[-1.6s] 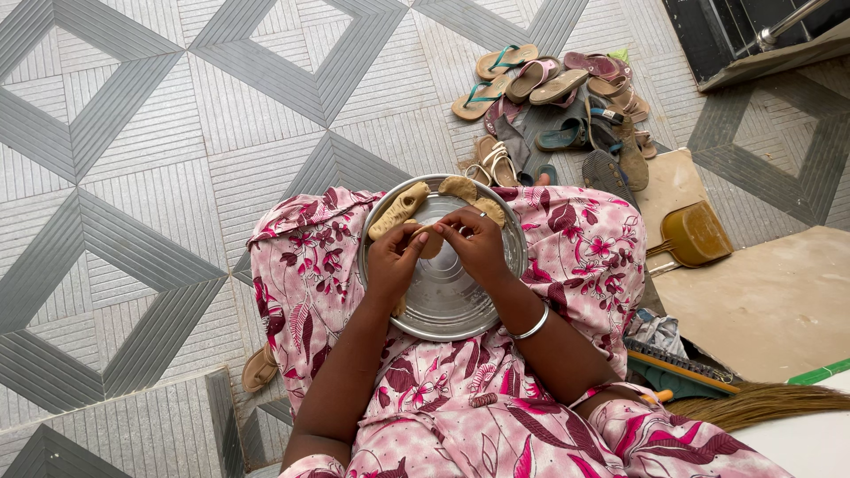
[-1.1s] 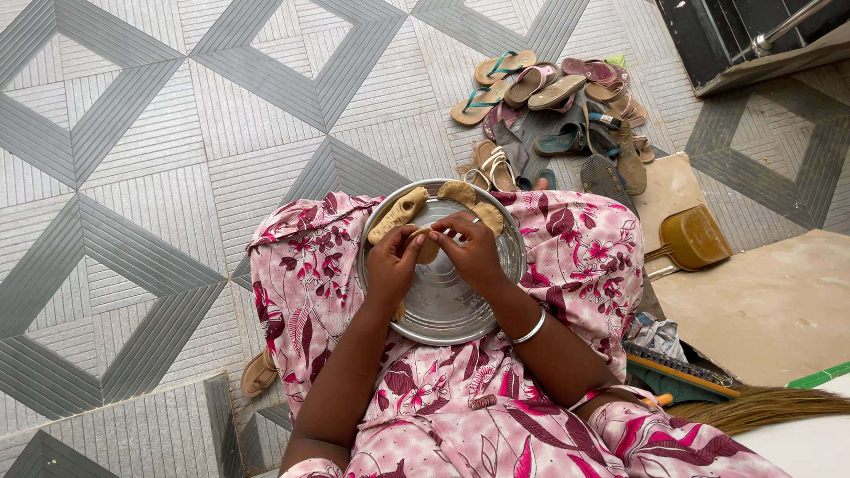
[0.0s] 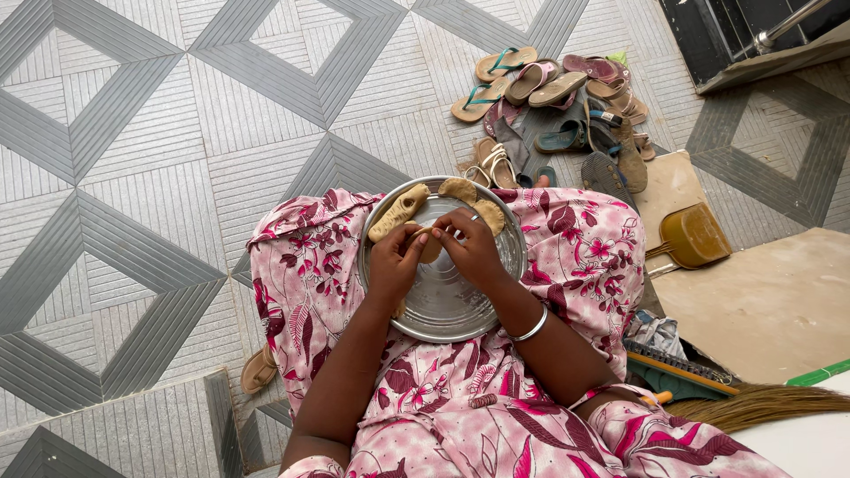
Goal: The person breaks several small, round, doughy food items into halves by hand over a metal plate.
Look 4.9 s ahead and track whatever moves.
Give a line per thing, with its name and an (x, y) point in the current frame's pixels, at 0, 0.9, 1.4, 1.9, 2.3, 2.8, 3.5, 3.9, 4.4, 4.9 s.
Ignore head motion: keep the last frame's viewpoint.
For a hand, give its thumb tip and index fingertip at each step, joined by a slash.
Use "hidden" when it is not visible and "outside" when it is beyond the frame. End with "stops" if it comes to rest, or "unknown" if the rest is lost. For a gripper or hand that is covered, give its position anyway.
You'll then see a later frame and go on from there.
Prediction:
left hand: (426, 237)/(423, 229) (428, 238)/(425, 232) (426, 237)/(424, 230) (427, 237)/(425, 230) (428, 237)/(424, 230) (425, 236)/(423, 226) (418, 234)/(416, 219) (432, 251)/(433, 245) stops
right hand: (435, 232)/(435, 227) (434, 235)/(438, 216) (437, 235)/(437, 214) (436, 235)/(439, 211) (437, 235)/(444, 217) (433, 233)/(441, 216) (433, 234)/(431, 232) (437, 248)/(437, 243) (432, 256)/(429, 247) (433, 250)/(431, 248)

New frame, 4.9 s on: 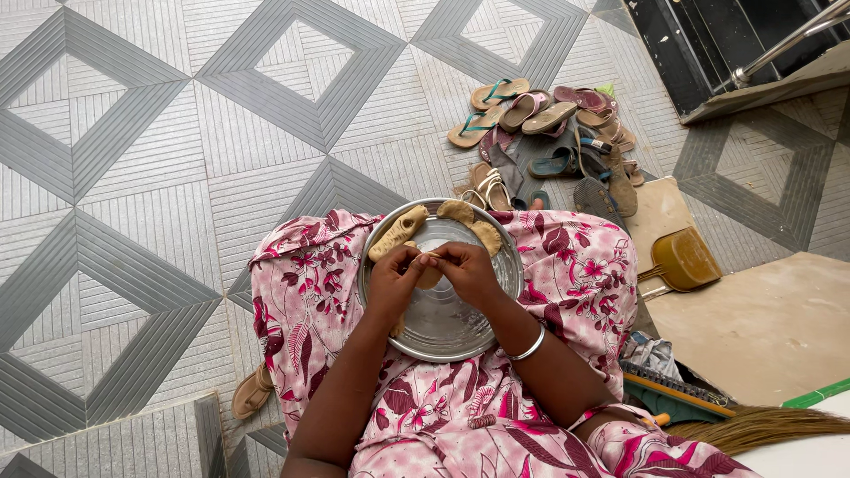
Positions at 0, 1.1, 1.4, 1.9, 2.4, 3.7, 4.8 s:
small round dough disc: (428, 271) (426, 269) (422, 264) (422, 259) (423, 256) (443, 234) (428, 249)
left hand: (425, 258)/(425, 262) (426, 258)/(425, 251) (418, 250)/(418, 247) (418, 250)/(415, 244) (421, 249)/(417, 242) (395, 228)/(373, 213) (426, 243)/(424, 243)
right hand: (429, 261)/(427, 259) (429, 258)/(426, 253) (429, 250)/(425, 243) (427, 249)/(425, 242) (429, 247)/(429, 244) (451, 230)/(451, 219) (436, 245)/(433, 223)

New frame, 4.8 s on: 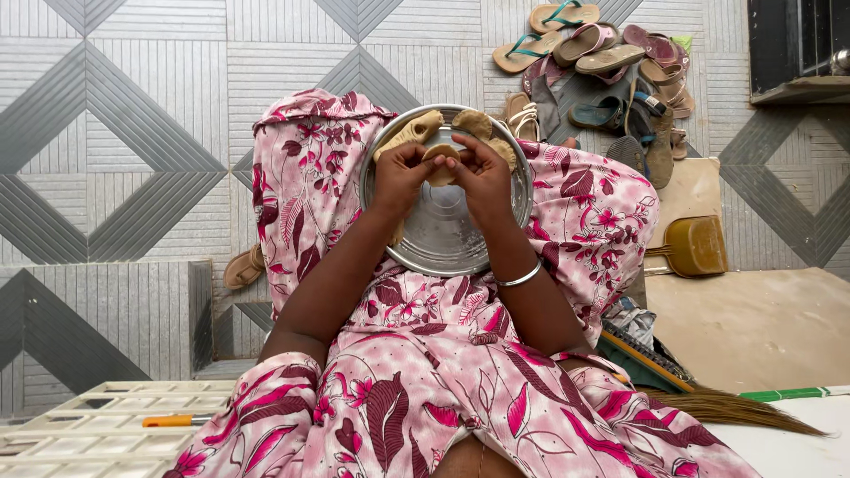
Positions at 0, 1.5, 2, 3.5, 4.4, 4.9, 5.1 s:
small round dough disc: (441, 165) (446, 167) (437, 156) (452, 166) (459, 177) (451, 179) (448, 183)
left hand: (440, 158)/(438, 159) (448, 163)/(449, 158) (439, 152)/(439, 147) (449, 159)/(451, 149) (457, 171)/(457, 159) (447, 163)/(451, 168) (448, 167)/(448, 170)
right hand: (450, 161)/(453, 138) (452, 170)/(457, 151) (452, 171)/(452, 158) (462, 158)/(463, 154) (464, 164)/(466, 162) (455, 175)/(458, 158) (451, 181)/(450, 170)

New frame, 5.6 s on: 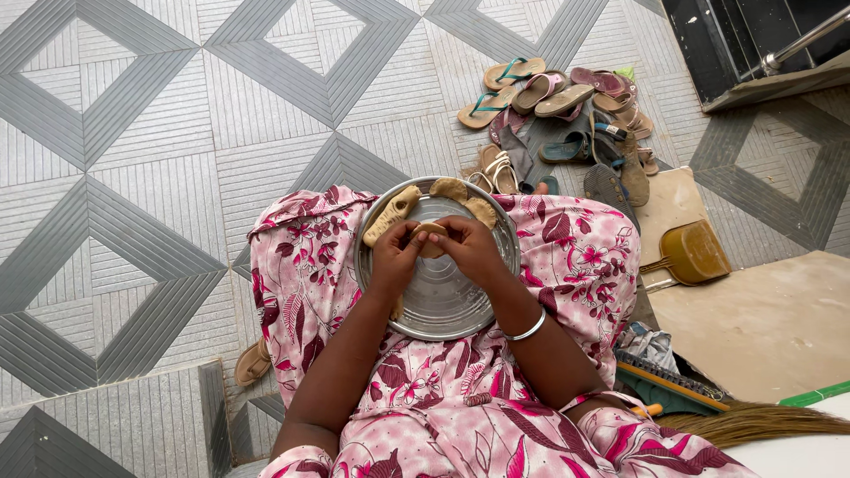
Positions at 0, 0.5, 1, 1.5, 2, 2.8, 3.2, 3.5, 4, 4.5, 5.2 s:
left hand: (424, 235)/(425, 231) (425, 233)/(424, 230) (429, 234)/(428, 225) (424, 232)/(415, 211) (430, 237)/(429, 232) (427, 235)/(424, 229) (427, 235)/(428, 229) (422, 232)/(426, 229) (428, 234)/(426, 225) stops

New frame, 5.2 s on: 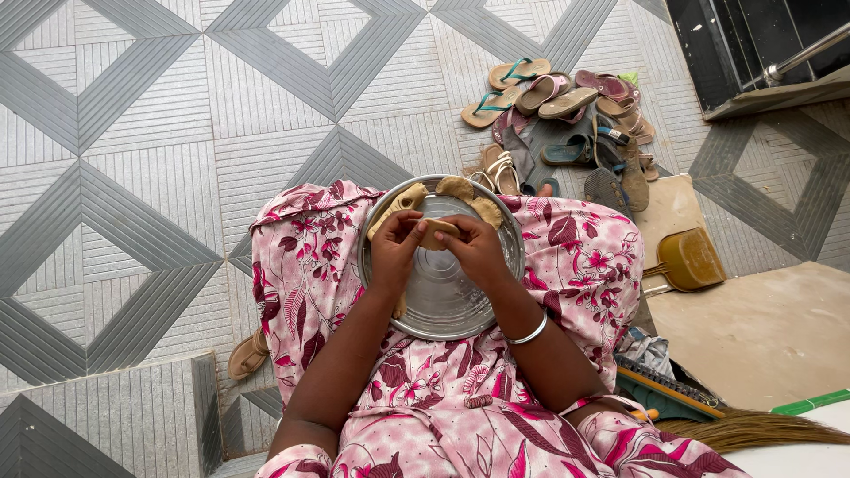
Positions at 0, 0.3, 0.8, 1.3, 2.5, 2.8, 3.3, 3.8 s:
left hand: (422, 225)/(424, 221) (426, 230)/(428, 223) (433, 235)/(432, 226) (437, 235)/(433, 231) (437, 233)/(436, 234) (450, 243)/(443, 236) (448, 242)/(437, 224) (446, 241)/(436, 212)

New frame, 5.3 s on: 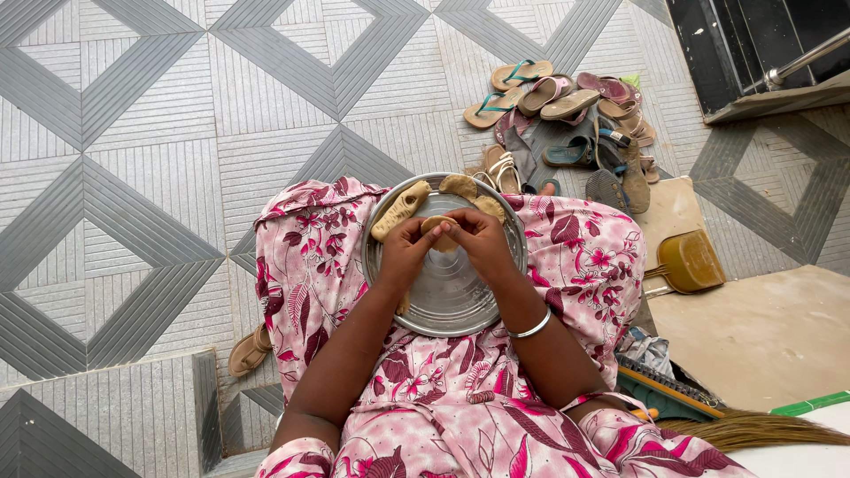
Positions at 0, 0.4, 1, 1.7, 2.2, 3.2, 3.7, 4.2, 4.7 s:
right hand: (446, 226)/(443, 220) (447, 225)/(444, 225) (446, 225)/(445, 221) (451, 220)/(451, 204) (449, 226)/(452, 230) (443, 236)/(442, 223) stops

